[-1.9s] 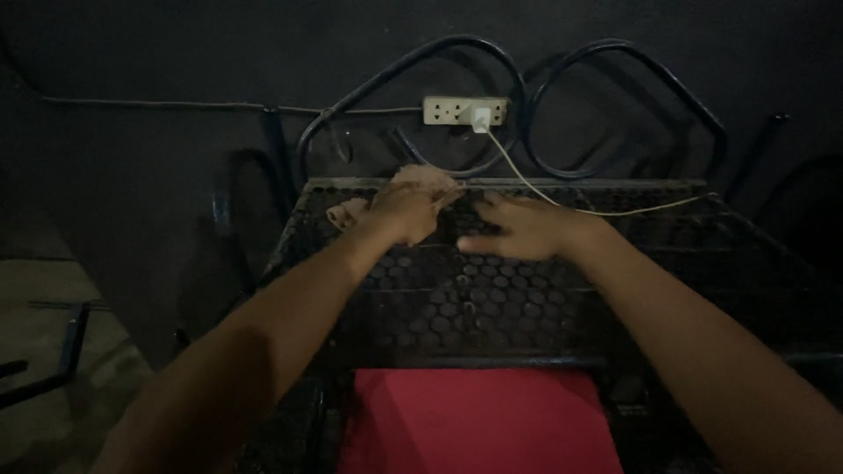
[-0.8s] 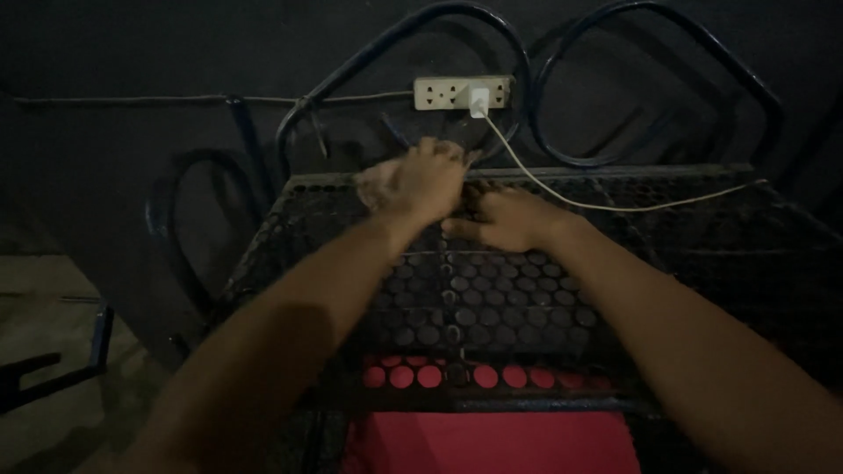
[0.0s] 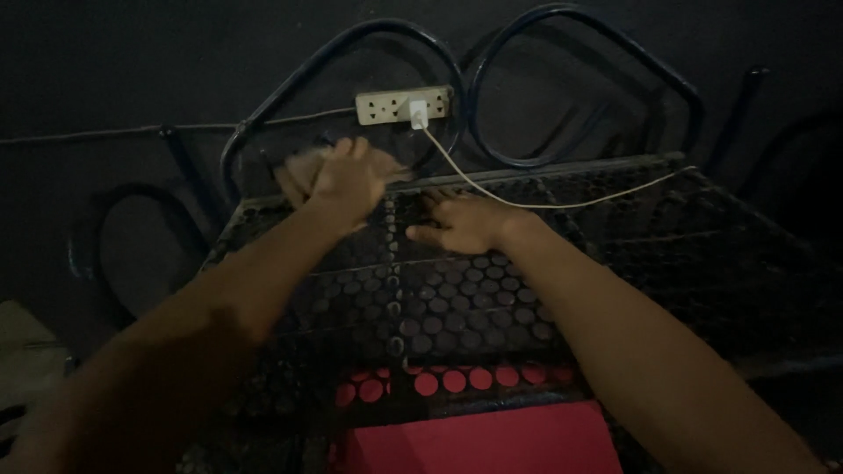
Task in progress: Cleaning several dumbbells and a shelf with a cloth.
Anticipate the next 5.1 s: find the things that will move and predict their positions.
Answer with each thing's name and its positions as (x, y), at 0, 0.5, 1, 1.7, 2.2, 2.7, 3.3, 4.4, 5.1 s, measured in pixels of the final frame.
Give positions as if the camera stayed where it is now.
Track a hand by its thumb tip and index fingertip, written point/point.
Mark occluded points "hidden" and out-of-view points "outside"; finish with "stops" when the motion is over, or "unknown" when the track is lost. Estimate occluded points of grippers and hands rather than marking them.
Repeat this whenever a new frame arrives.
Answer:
beige cleaning cloth: (329, 171) (381, 184) (379, 181) (400, 185) (374, 188) (435, 164) (415, 182) (379, 203) (358, 198)
left hand: (359, 215)/(366, 184) (396, 211)/(411, 175) (387, 214)/(391, 185) (415, 203)/(436, 162) (389, 202)/(405, 170) (446, 181)/(451, 164) (415, 203)/(423, 186) (398, 197)/(410, 184) (392, 216)/(388, 180)
right hand: (409, 233)/(437, 220) (417, 232)/(432, 213) (422, 235)/(442, 215) (416, 237)/(433, 222) (412, 239)/(436, 222) (414, 236)/(429, 226) (417, 251)/(428, 224) (415, 239)/(430, 229) (413, 244)/(434, 225)

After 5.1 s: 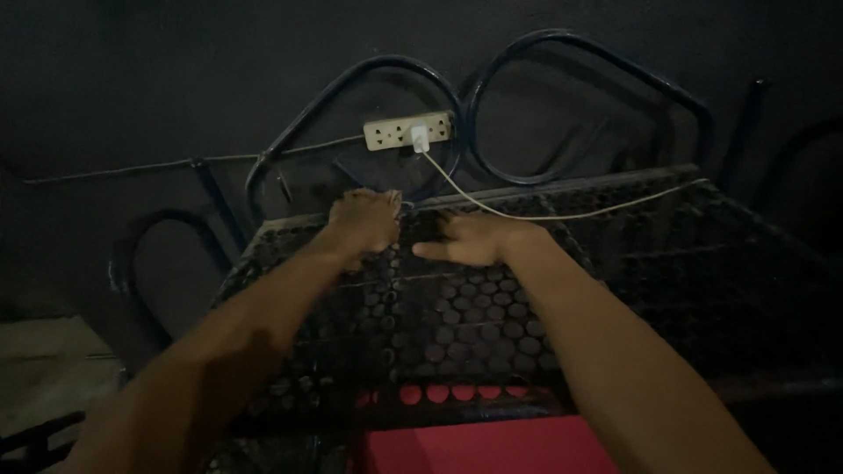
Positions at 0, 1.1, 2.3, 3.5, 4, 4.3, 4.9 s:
beige cleaning cloth: (371, 213) (342, 266) (422, 240) (491, 254) (474, 277) stops
white charger with cable: (420, 138) (420, 138) (420, 138) (420, 138) (420, 138) (431, 162) (431, 162)
left hand: (403, 230)/(399, 196) (385, 219)/(405, 210) (452, 233)/(440, 215) (470, 229)/(465, 208) (437, 163)/(438, 183) (448, 158)/(429, 182) (443, 162)/(429, 169)
right hand: (418, 253)/(442, 236) (416, 248)/(445, 225) (501, 271)/(520, 241) (520, 248)/(531, 239) (523, 255)/(532, 244) (528, 250)/(533, 237) (533, 253)/(541, 236)

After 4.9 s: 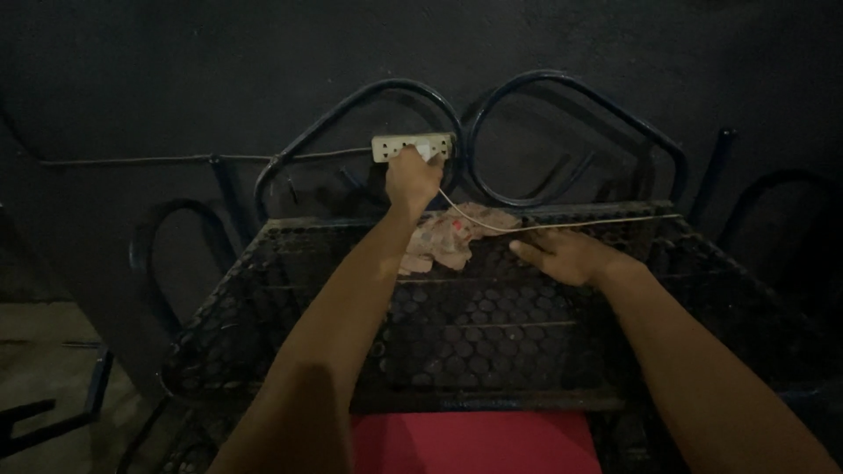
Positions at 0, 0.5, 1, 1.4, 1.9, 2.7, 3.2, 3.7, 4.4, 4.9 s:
beige cleaning cloth: (450, 234) (450, 234) (450, 234) (450, 234) (446, 249) (499, 201) (527, 155) (495, 177) (504, 178) (438, 185)
white charger with cable: (425, 153) (446, 161) (632, 218) (663, 260) stops
left hand: (437, 158)/(423, 163) (459, 168)/(441, 173) (611, 225)/(628, 205) (657, 230)/(643, 212) (452, 238)/(450, 193) (499, 217)/(496, 208) (521, 188)/(518, 154) (477, 206)/(489, 185) (477, 208)/(488, 198) (444, 206)/(448, 200)
right hand: (512, 247)/(522, 235) (503, 262)/(521, 239) (517, 271)/(536, 232) (543, 260)/(539, 223) (473, 268)/(498, 243) (528, 259)/(549, 256) (527, 257)/(546, 235) (524, 265)/(551, 243) (522, 261)/(546, 258) (523, 267)/(547, 245)

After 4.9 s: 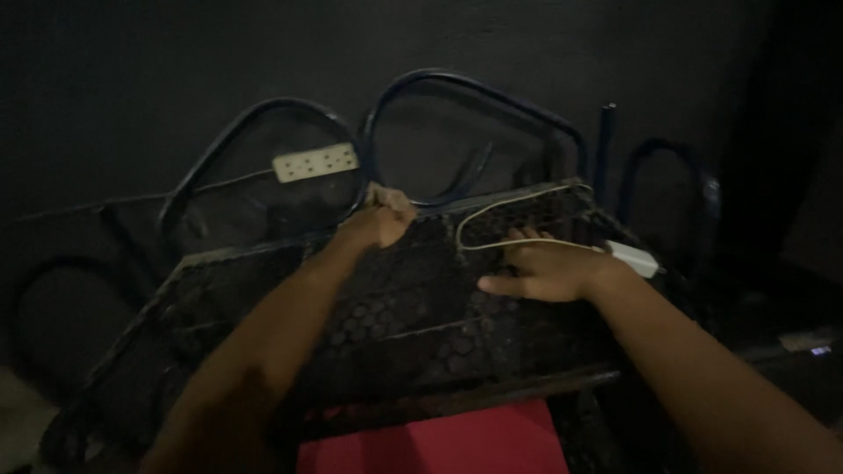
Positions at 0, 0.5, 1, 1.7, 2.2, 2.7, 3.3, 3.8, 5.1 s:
beige cleaning cloth: (385, 207) (377, 204) (368, 206) (406, 201) (464, 170) (452, 181) (277, 233) (235, 273) (187, 317)
left hand: (399, 221)/(403, 214) (413, 217)/(413, 201) (406, 222)/(400, 204) (434, 211)/(439, 212) (506, 174)/(507, 176) (491, 198)/(473, 208) (325, 244)/(309, 229) (281, 303)/(265, 310) (123, 397)/(124, 347)
right hand: (483, 287)/(509, 255) (474, 280)/(508, 254) (464, 279)/(507, 257) (466, 283)/(492, 252) (459, 289)/(487, 257) (459, 281)/(478, 240) (458, 289)/(479, 247) (459, 314)/(490, 258) (189, 384)/(226, 347)

